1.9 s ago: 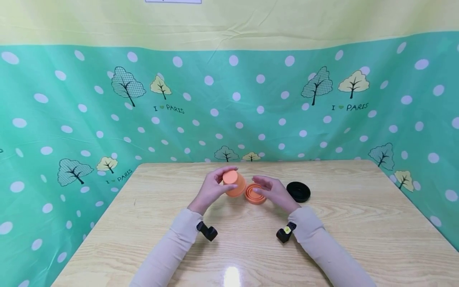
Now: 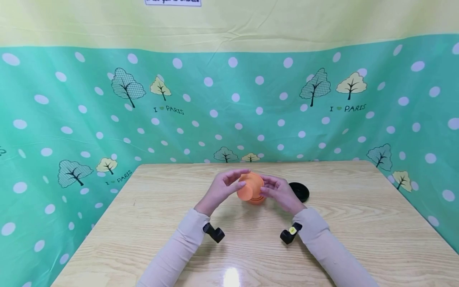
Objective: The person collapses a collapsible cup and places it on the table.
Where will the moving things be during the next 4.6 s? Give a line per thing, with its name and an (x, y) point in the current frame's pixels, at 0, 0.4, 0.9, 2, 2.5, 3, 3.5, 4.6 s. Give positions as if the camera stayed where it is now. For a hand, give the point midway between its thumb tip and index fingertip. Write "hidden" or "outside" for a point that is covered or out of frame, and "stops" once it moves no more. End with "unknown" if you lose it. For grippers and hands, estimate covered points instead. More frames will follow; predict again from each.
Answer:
orange collapsible cup: (250, 187) (248, 193) (249, 198) (250, 195) (254, 190) (255, 189) (251, 189) (257, 187)

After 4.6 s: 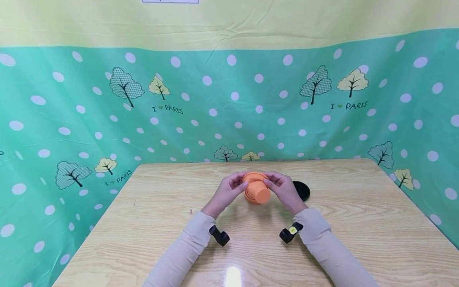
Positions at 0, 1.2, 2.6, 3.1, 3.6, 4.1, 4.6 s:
orange collapsible cup: (257, 187) (255, 192) (252, 195) (252, 192) (254, 186) (253, 192) (254, 195)
right hand: (260, 179) (257, 182) (251, 188) (255, 185) (259, 181) (254, 184) (252, 188)

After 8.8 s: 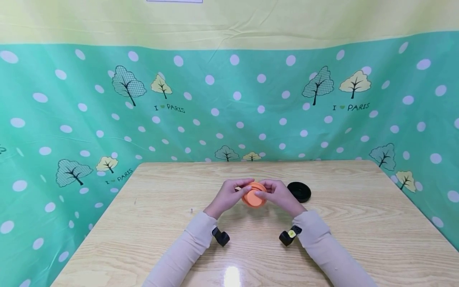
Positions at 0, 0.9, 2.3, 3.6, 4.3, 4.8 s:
orange collapsible cup: (254, 194) (257, 186) (255, 184) (253, 193) (254, 187) (253, 191)
right hand: (252, 191) (257, 182) (256, 182) (253, 189) (256, 184) (253, 187)

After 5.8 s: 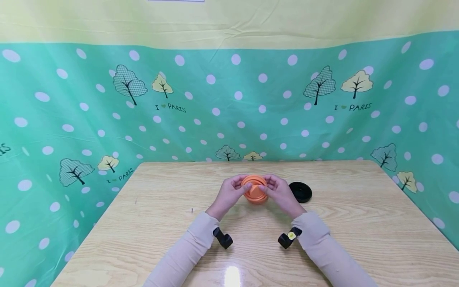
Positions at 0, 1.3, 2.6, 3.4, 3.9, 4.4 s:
orange collapsible cup: (255, 187) (255, 187) (250, 181) (250, 183) (246, 187) (226, 188)
left hand: (250, 182) (249, 181) (248, 181) (245, 181) (243, 185) (224, 187)
right hand: (257, 184) (256, 184) (254, 175) (250, 180) (250, 183) (271, 180)

